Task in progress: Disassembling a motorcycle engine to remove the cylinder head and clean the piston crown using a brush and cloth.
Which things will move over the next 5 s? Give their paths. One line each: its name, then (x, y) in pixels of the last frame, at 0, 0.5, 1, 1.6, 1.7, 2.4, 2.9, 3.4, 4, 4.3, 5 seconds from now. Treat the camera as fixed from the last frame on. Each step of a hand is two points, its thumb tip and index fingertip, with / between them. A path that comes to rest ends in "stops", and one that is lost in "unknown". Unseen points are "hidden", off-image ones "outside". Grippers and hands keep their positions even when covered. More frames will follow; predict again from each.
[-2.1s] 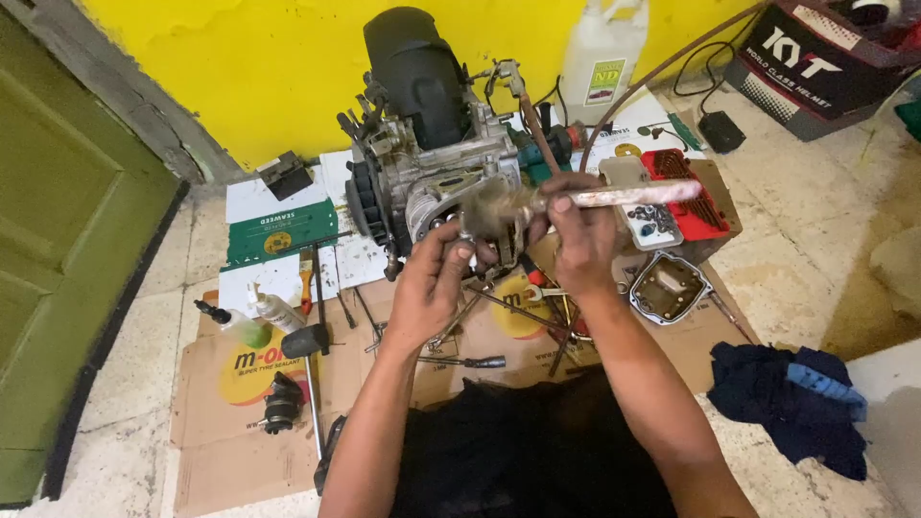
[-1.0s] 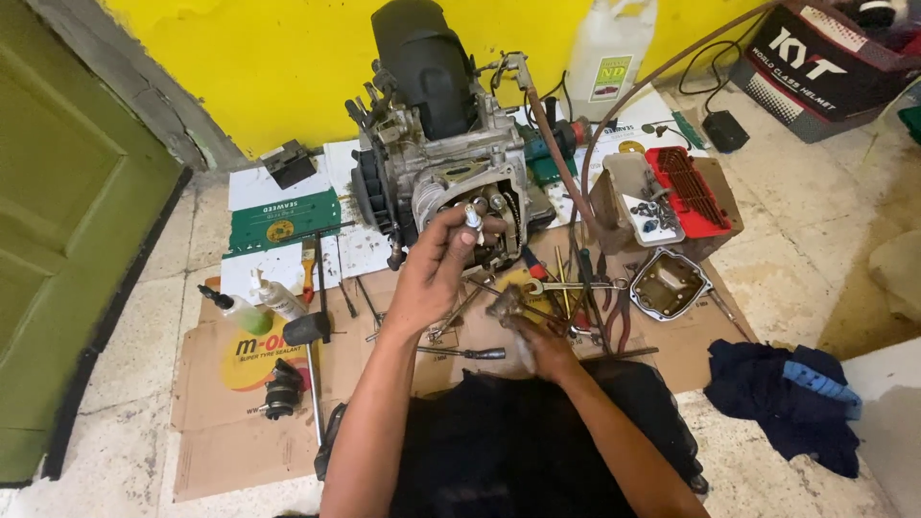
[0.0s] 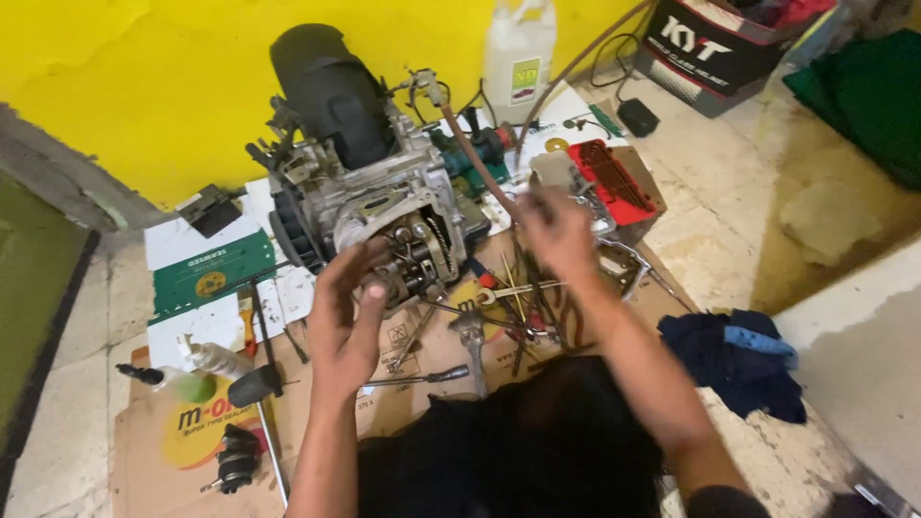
white spark plug: (538, 208) (576, 194) (590, 206) stops
left hand: (377, 287)/(359, 242) (360, 287)/(339, 263) (407, 283)/(322, 258) (403, 269)/(320, 253) (403, 273)/(320, 252) (405, 275)/(319, 248) (405, 276)/(319, 248) (410, 281)/(318, 249) (387, 287)/(324, 241) (388, 292)/(326, 245) (403, 289)/(326, 252)
right hand: (515, 202)/(518, 200) (574, 210)/(584, 214) (508, 221)/(506, 192) (423, 279)/(443, 213) (421, 278)/(442, 212) (424, 274)/(442, 212) (425, 274)/(445, 212) (429, 278)/(447, 209) (422, 269)/(447, 209) (396, 288)/(441, 203) (399, 294)/(445, 209)

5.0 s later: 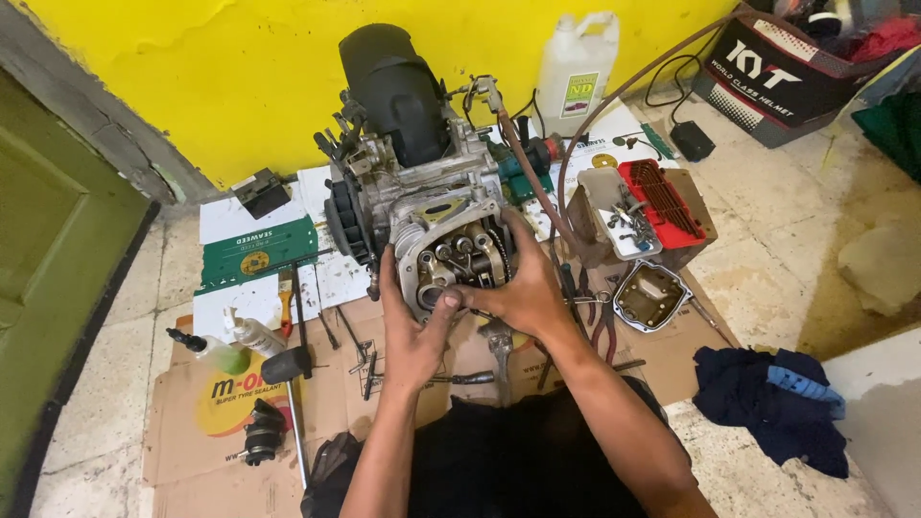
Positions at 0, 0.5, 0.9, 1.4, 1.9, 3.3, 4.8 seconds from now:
finned metal cylinder head: (453, 259) (457, 269) (461, 277) (462, 281) (463, 279) (465, 281) (474, 292)
left hand: (457, 291)/(384, 246) (467, 310)/(387, 256) (470, 324)/(385, 265) (467, 332)/(392, 273) (440, 315)/(395, 272) (436, 319)/(397, 273) (452, 330)/(392, 270)
right hand: (451, 296)/(502, 216) (457, 308)/(511, 219) (465, 323)/(515, 229) (468, 326)/(519, 225) (470, 325)/(520, 225) (490, 333)/(520, 220) (506, 340)/(518, 220)

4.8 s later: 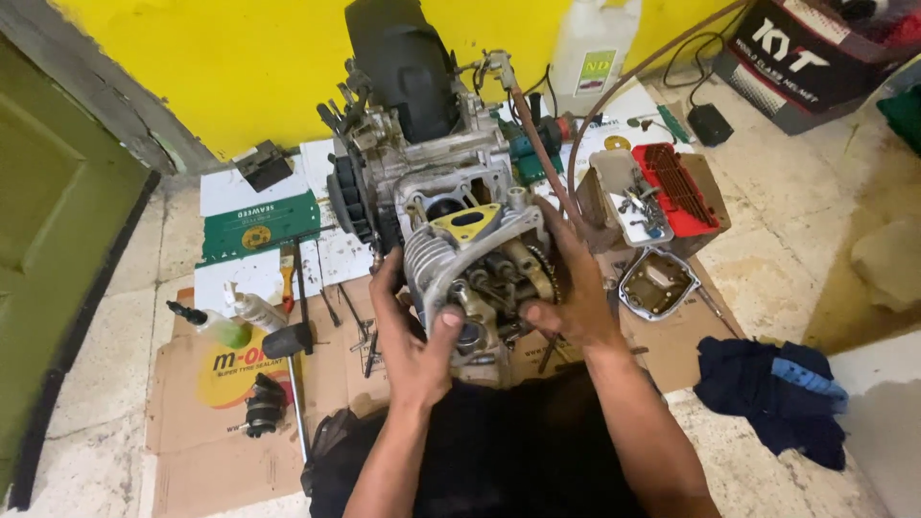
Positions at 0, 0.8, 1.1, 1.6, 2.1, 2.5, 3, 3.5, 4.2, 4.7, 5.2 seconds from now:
finned metal cylinder head: (479, 276) (534, 320) (531, 317) (537, 302) (541, 301) (555, 300) (546, 307) (512, 321) (376, 335) (335, 298) (361, 303)
left hand: (455, 315)/(394, 251) (557, 380)/(515, 349) (542, 382)/(515, 365) (552, 364)/(537, 361) (552, 358)/(545, 367) (549, 377)/(499, 335) (526, 342)/(497, 322) (500, 336)/(469, 334) (375, 335)/(363, 363) (339, 305)/(308, 331) (357, 310)/(329, 330)
right hand: (511, 327)/(528, 202) (583, 336)/(565, 239) (575, 341)/(556, 269) (581, 327)/(545, 285) (596, 312)/(557, 287) (591, 323)/(573, 289) (548, 352)/(570, 283) (511, 364)/(521, 313) (512, 340)/(515, 308) (514, 343)/(519, 314) (509, 351)/(515, 319)

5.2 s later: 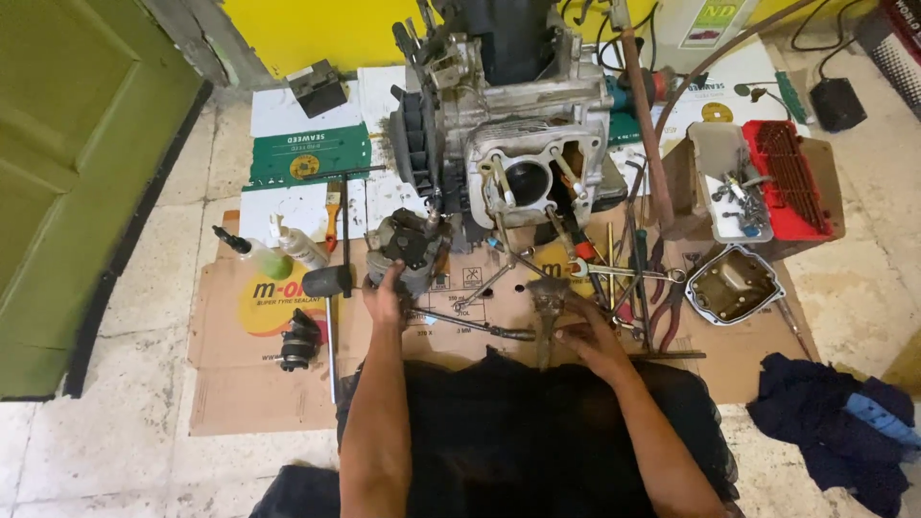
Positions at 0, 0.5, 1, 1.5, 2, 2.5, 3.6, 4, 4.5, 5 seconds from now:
dark blue cloth: (839, 429) (839, 429) (839, 429) (839, 429) (839, 429) (839, 429) (845, 423) (865, 371) (670, 412) (654, 398)
left hand: (401, 260)/(369, 274) (398, 267)/(369, 273) (405, 269)/(359, 277) (412, 293)/(360, 264) (515, 319)/(493, 284) (530, 307)/(508, 285) (508, 302)/(495, 281) (532, 316)/(523, 295) (644, 342)/(700, 340) (635, 386)/(630, 357)
right hand: (556, 334)/(567, 299) (552, 333)/(566, 297) (592, 304)/(569, 289) (634, 289)/(594, 286) (630, 288)/(608, 287) (577, 306)/(580, 299) (797, 374)/(800, 386) outside (665, 453)/(659, 446) (617, 417)/(615, 391)

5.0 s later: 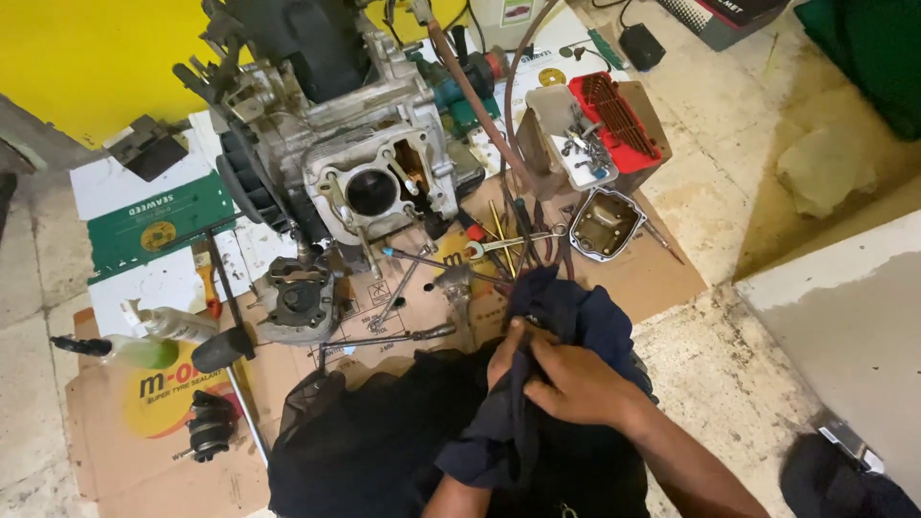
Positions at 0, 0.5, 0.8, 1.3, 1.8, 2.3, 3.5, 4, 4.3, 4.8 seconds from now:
dark blue cloth: (554, 353) (554, 339) (569, 317) (564, 300) (559, 332) (554, 336) (538, 330) (529, 328) (530, 330) (478, 341)
silver T-handle wrench: (399, 291) (399, 291) (399, 291) (399, 291) (399, 291) (399, 291) (408, 271) (486, 220) (491, 215) (480, 215)
left hand: (537, 347)/(526, 323) (572, 328)/(583, 327) (594, 343)/(579, 325) (589, 355)/(560, 324) (553, 344)/(536, 353) (586, 409)/(576, 373) (571, 401)/(564, 373) (573, 392)/(559, 373) (552, 370)/(536, 364) (466, 315)/(463, 307)
right hand: (526, 384)/(521, 359) (559, 387)/(575, 372) (655, 199)/(658, 201) (669, 241)/(670, 245) (650, 261)/(668, 251) (483, 251)/(477, 243) (425, 248)/(437, 263) (514, 233)/(520, 235) (508, 234)/(508, 211) (470, 313)/(464, 294)

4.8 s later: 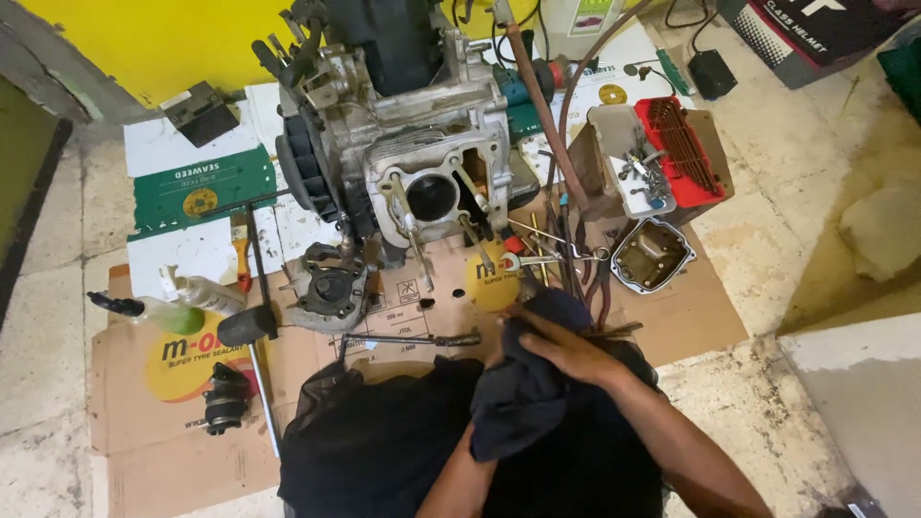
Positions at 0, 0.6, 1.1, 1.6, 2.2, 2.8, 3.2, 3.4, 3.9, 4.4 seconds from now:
dark blue cloth: (532, 374) (551, 369) (562, 335) (542, 307) stops
left hand: (507, 332)/(501, 321) (547, 333)/(554, 312) (532, 328)/(530, 325) (544, 386)/(545, 369) (496, 368)/(498, 362) (274, 205)/(261, 201) (283, 112)/(284, 137) (257, 114)/(299, 121) (279, 99)/(294, 122) (291, 123)/(286, 119)
right hand: (518, 336)/(510, 311) (529, 356)/(529, 292) (563, 308)/(576, 279) (548, 267)/(548, 248) (490, 243)/(498, 226) (536, 172)/(529, 163) (474, 204)/(505, 113) (488, 209)/(471, 125) (473, 180)/(451, 116) (488, 171)/(453, 121)

